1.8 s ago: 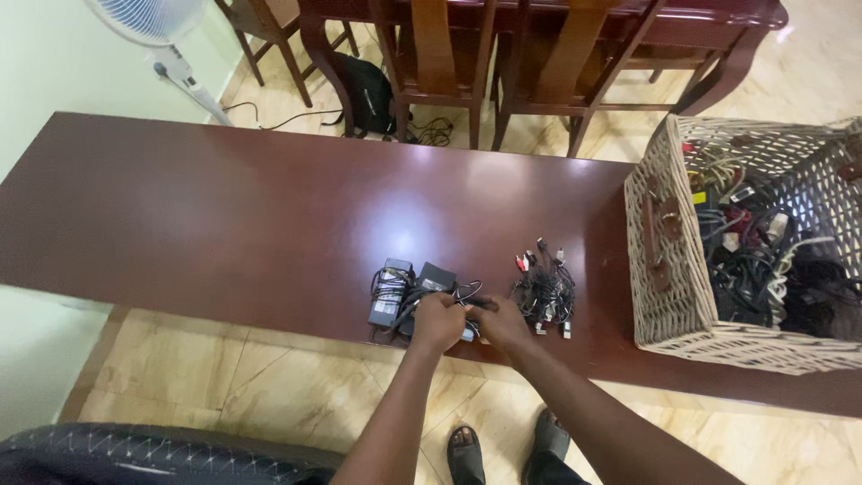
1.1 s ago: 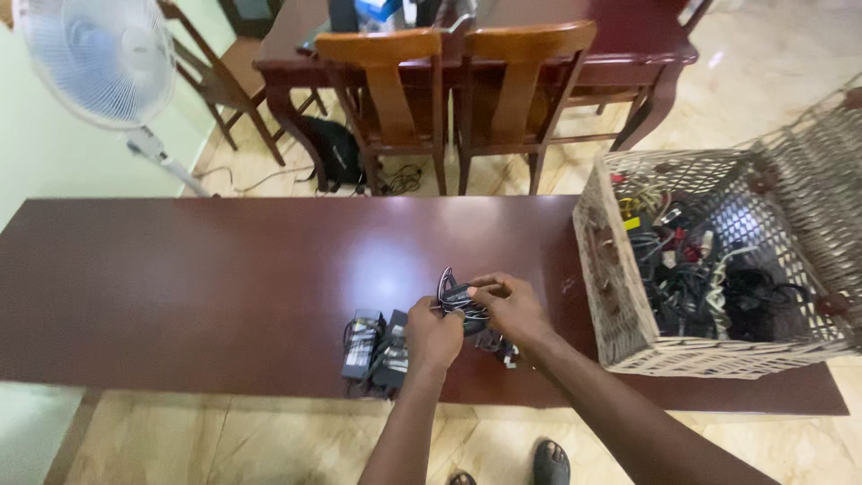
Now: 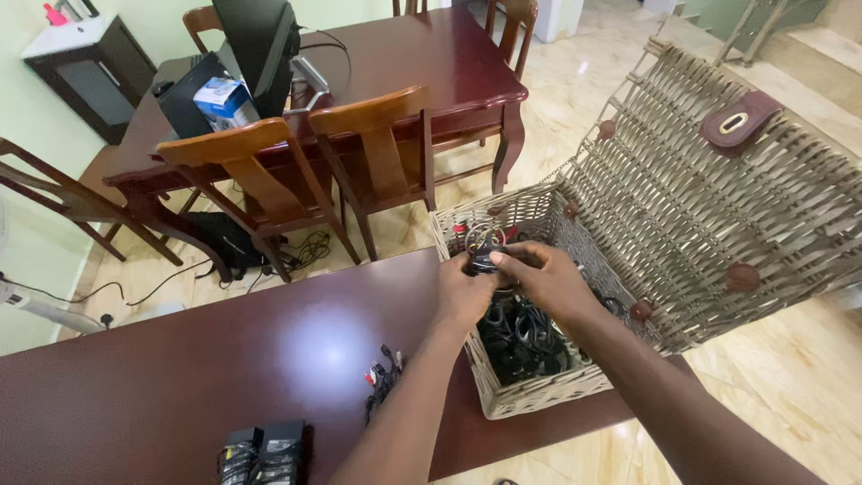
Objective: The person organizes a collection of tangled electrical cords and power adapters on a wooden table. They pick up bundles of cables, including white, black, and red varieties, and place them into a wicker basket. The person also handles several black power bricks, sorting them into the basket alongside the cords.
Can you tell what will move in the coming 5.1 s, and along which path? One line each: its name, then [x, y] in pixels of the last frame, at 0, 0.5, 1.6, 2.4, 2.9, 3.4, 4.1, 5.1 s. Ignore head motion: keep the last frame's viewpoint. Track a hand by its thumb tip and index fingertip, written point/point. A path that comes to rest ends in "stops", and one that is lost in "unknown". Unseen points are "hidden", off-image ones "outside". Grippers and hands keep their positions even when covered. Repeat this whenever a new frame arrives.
black power adapter with white-striped cord: [482, 261] [487, 272] [472, 266] [473, 275] [471, 286] [469, 299] stops
left hand: [509, 269]/[503, 259] [495, 291]/[485, 273] [484, 302]/[475, 271] [490, 323]/[474, 279] [457, 307]/[452, 276] [336, 363]/[340, 346] [255, 451]/[256, 435] [286, 460]/[286, 448]
right hand: [497, 258]/[495, 258] [482, 263]/[495, 258] [501, 313]/[485, 266] [499, 301]/[486, 272] [460, 281]/[448, 259] [342, 331]/[340, 317] [298, 426]/[316, 408] [300, 444]/[315, 450]

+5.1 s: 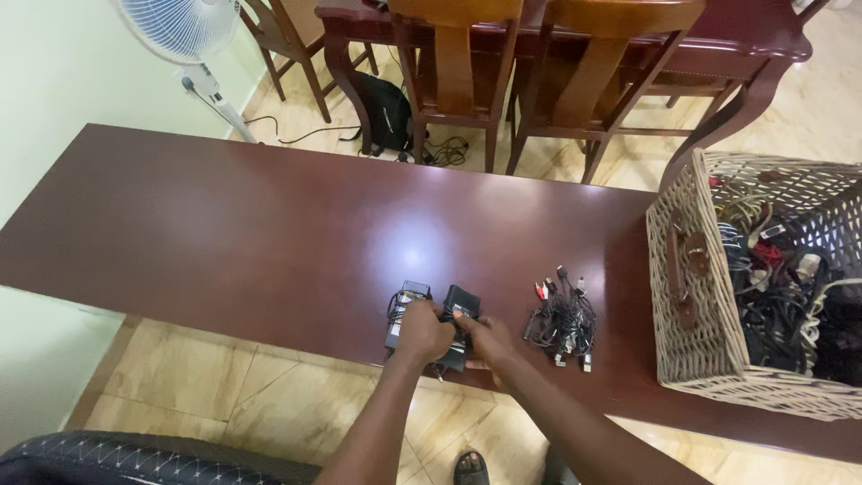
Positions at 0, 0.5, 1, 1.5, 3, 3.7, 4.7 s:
large black power brick: [457, 325] [476, 316] [576, 264] [777, 248] [743, 291] [742, 296] [743, 301]
left hand: [447, 324]/[445, 314] [469, 317]/[461, 305] [575, 269]/[556, 245] [760, 258]/[741, 232] [727, 352]/[724, 279] [744, 356]/[729, 285] [738, 357]/[722, 287]
right hand: [458, 316]/[461, 327] [482, 304]/[487, 307] [583, 247]/[588, 254] [789, 224]/[760, 237] [729, 306]/[741, 298] [729, 319]/[738, 310] [731, 322]/[746, 304]

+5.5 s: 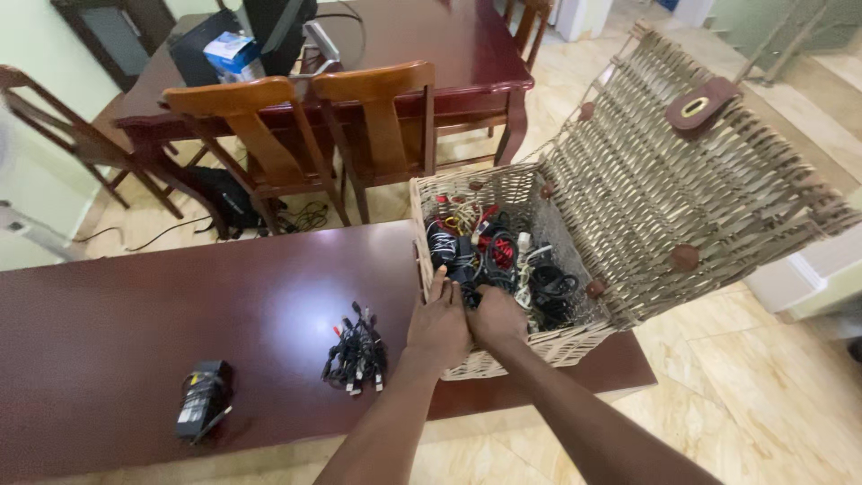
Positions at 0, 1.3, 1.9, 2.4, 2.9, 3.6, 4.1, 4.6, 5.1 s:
large black power brick: [466, 286] [457, 314] [457, 314] [457, 314] [457, 314] [457, 314] [457, 314] [457, 314] hidden
black power brick with yellow sticker: [203, 400] [203, 400] [218, 388] [224, 392] [234, 392] [271, 313] [359, 250] [484, 246] [494, 285]
left hand: [460, 329]/[449, 282] [222, 326]/[230, 316] [205, 390]/[201, 388] [217, 396]/[211, 406] [229, 401]/[230, 403] [276, 340]/[262, 324] [375, 285]/[368, 264] [488, 275]/[481, 268] [489, 302]/[475, 290]
right hand: [463, 303]/[480, 289] [215, 326]/[231, 313] [233, 370]/[248, 361] [233, 398]/[239, 393] [250, 403]/[259, 389] [300, 332]/[301, 309] [376, 267]/[390, 255] [483, 251]/[500, 260] [492, 275]/[519, 283]

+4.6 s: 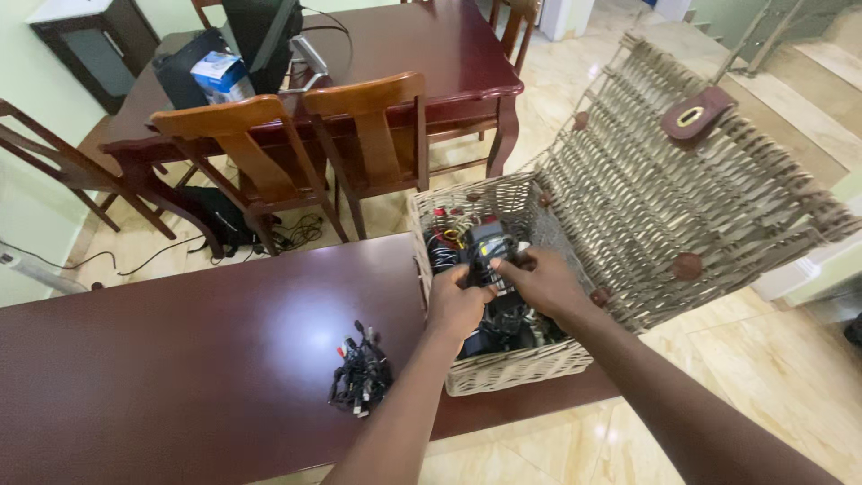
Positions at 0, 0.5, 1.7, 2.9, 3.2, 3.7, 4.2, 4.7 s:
black power brick with yellow sticker: [493, 260] [505, 296] [502, 305] hidden hidden hidden hidden [495, 277]
left hand: [498, 289]/[490, 281] [500, 315]/[484, 303] [488, 335]/[492, 286] [461, 297]/[452, 256] [461, 277]/[452, 249] [461, 285]/[452, 256] [461, 283]/[455, 250] [491, 329]/[473, 284]
right hand: [493, 266]/[509, 272] [500, 287]/[526, 292] [518, 328]/[516, 296] [466, 303]/[454, 260] [465, 303]/[452, 260] [471, 303]/[453, 269] [471, 299]/[453, 262] [496, 299]/[508, 259]

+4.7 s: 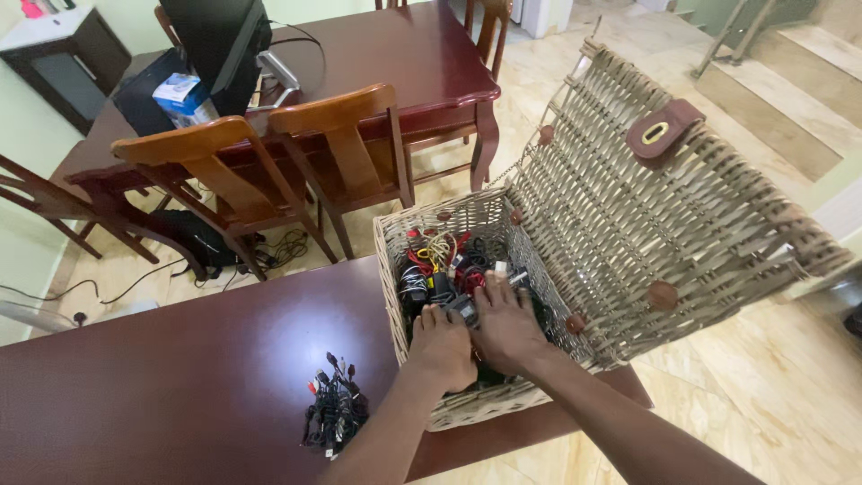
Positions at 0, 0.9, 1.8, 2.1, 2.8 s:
black power brick with yellow sticker: [463, 310] [468, 354] [468, 354] [468, 354] hidden
bundle of black cables with red and white plugs: [334, 408] [344, 395] [437, 272] [504, 302] hidden
wicker basket lid: [649, 209] [649, 209] [649, 209] [649, 209] [473, 290]
left hand: [465, 363]/[445, 314] [328, 405]/[301, 412] [422, 274]/[429, 273] [484, 301]/[483, 289] [429, 345]/[446, 342]
right hand: [469, 330]/[482, 285] [345, 400]/[359, 377] [440, 291]/[451, 279] [537, 328]/[545, 337] [494, 394]/[493, 360]

